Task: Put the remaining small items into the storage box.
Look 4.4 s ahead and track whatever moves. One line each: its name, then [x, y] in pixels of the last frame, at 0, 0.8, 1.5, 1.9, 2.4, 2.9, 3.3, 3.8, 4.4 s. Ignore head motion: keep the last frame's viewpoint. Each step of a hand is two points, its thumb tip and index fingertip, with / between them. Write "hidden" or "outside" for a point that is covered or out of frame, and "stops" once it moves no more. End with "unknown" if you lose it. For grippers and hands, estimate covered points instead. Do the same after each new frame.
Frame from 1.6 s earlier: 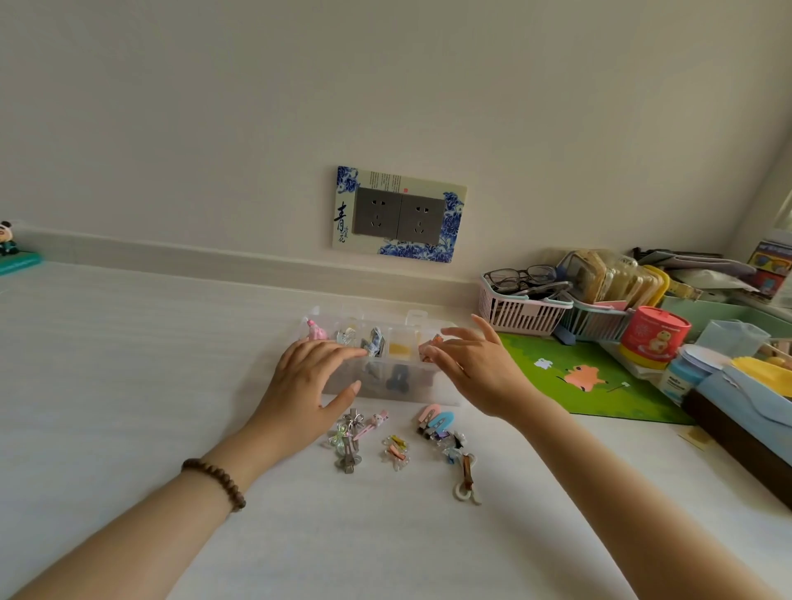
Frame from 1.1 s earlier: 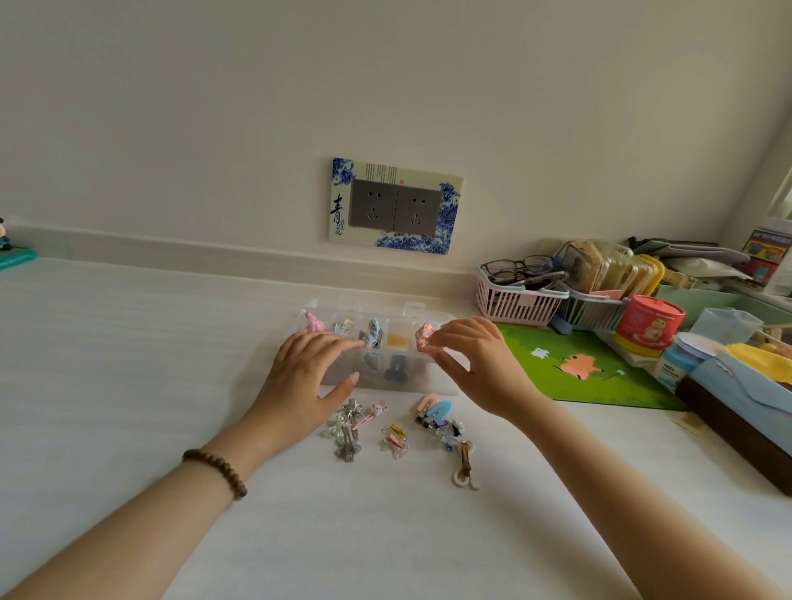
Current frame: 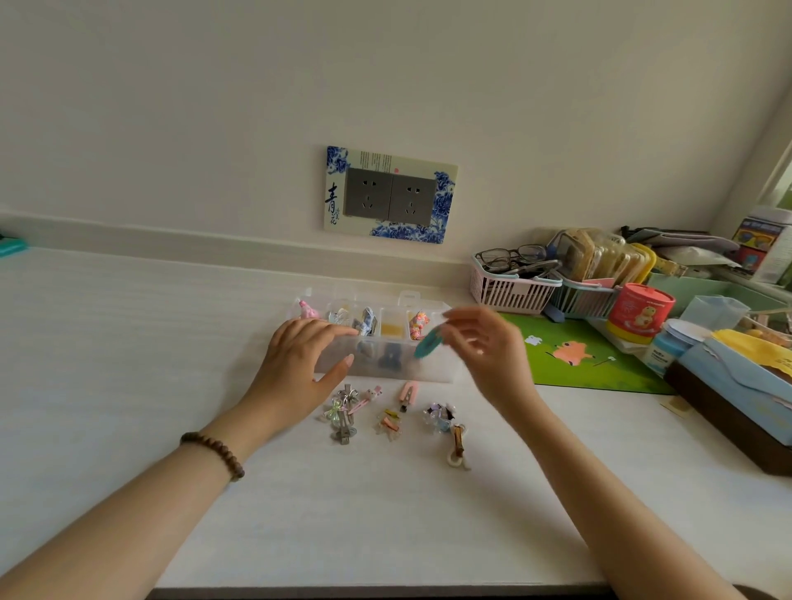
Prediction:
blue oval hair clip: [428, 343] hidden hidden [438, 366] stops
pink oval hair clip: [408, 393] [408, 393] [416, 363] [453, 327] hidden hidden hidden hidden hidden
small yellow hair clip: [392, 414] [392, 414] [392, 414] [392, 414] [392, 414] [384, 413] [375, 386] hidden hidden
right hand: [442, 330]/[442, 320] [404, 386]/[396, 377] [404, 356]/[402, 351] [451, 306]/[454, 304] [392, 370]/[387, 363] [379, 426]/[364, 405] [382, 398]/[370, 378] [398, 322]/[391, 307] [390, 414]/[383, 410]

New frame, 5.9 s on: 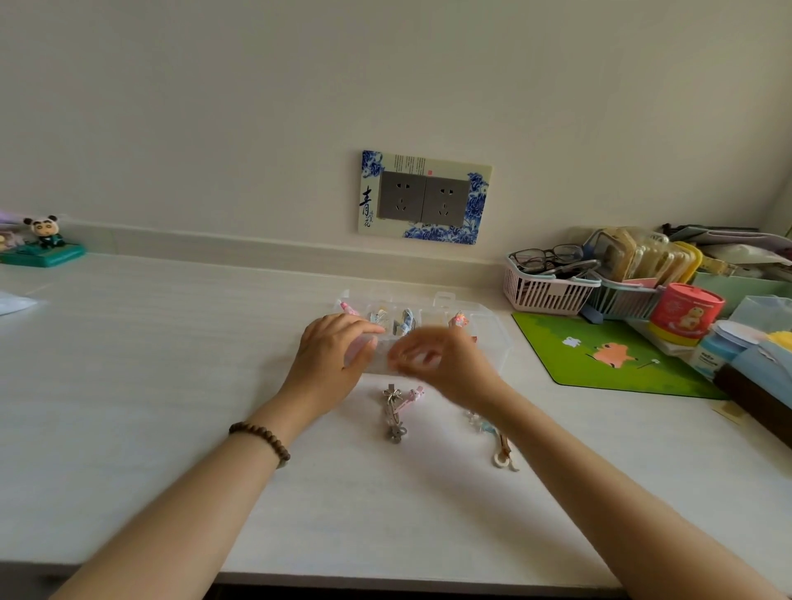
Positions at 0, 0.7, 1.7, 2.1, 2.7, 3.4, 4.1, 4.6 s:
small blue star hair clip: [488, 427] [488, 427] [449, 379] hidden hidden hidden hidden hidden
small purple hair clip: [475, 417] [475, 417] [475, 417] [475, 417] [452, 411] hidden hidden hidden
small black and white hair clip: [492, 416] [492, 416] [492, 416] [492, 416] [492, 416] [492, 416] [474, 413] [430, 335]
left hand: [375, 335]/[381, 331] [410, 366]/[404, 327] stops
right hand: [390, 366]/[389, 358] [464, 383]/[456, 372] [449, 376]/[449, 367] [445, 312]/[444, 308] [443, 420]/[434, 402] [451, 312]/[448, 305] [463, 419]/[463, 410] [446, 313]/[444, 303]

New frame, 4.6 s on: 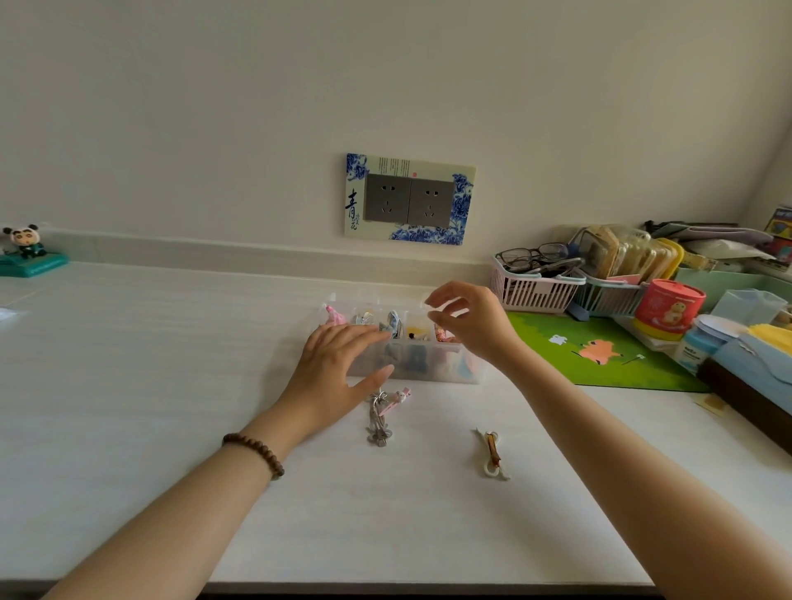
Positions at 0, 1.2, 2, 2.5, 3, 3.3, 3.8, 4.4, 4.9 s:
brown and cream hair clip: [493, 454] [475, 419] [418, 333] stops
pink decorated hair clip: [396, 400] [396, 400] [396, 400] [411, 394] [480, 329] hidden hidden hidden hidden
silver flower hair clip: [379, 432] [379, 432] [379, 432] [379, 432] [379, 432] [379, 432] [375, 430] [408, 409] [486, 322]
left hand: [392, 365]/[391, 330] [392, 366]/[391, 332] [383, 355]/[390, 329] [384, 357]/[389, 331] [386, 358]/[391, 331] [385, 359]/[391, 331] [371, 343]/[383, 333] [372, 347]/[383, 333] [375, 350]/[385, 333]
right hand: [430, 314]/[428, 304] [470, 440]/[468, 390] [408, 368]/[402, 363] [407, 399]/[411, 393] [482, 318]/[477, 316] [479, 312]/[472, 301] [366, 430]/[395, 415] [411, 406]/[414, 406] [479, 297]/[480, 296]

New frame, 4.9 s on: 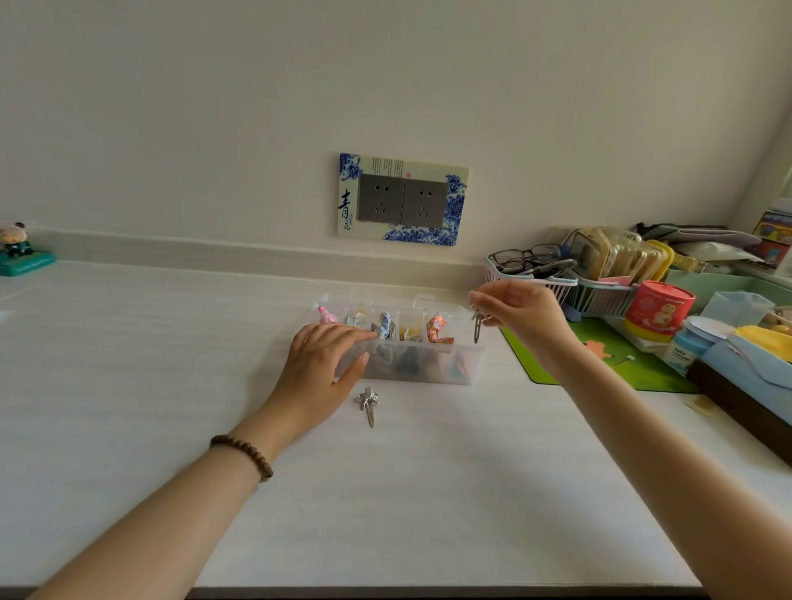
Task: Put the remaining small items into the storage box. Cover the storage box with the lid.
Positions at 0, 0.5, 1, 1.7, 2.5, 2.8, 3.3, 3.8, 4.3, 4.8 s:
clear plastic storage box with yellow-handled lid: [391, 354] [391, 354] [391, 354] [391, 354] [391, 354] [393, 352] [389, 346] [392, 346] [399, 343] [426, 297]
silver bow hair clip: [368, 403] [368, 403] [367, 398] [465, 323] hidden hidden hidden hidden hidden hidden
left hand: [366, 351]/[377, 334] [366, 351]/[377, 334] [349, 340]/[368, 332] [359, 347]/[372, 333] [335, 277]/[336, 308] [323, 270]/[331, 285] [325, 291]/[321, 294] [324, 315]/[310, 302] [373, 361]/[377, 312] [411, 307]/[410, 279]
right hand: [471, 298]/[472, 297] [471, 301]/[467, 297] [361, 409]/[364, 378] [458, 305]/[458, 301] [445, 298]/[448, 307] [443, 297]/[459, 284] [469, 307]/[468, 314] [468, 323]/[478, 312] [427, 382]/[430, 326] [445, 324]/[449, 284]

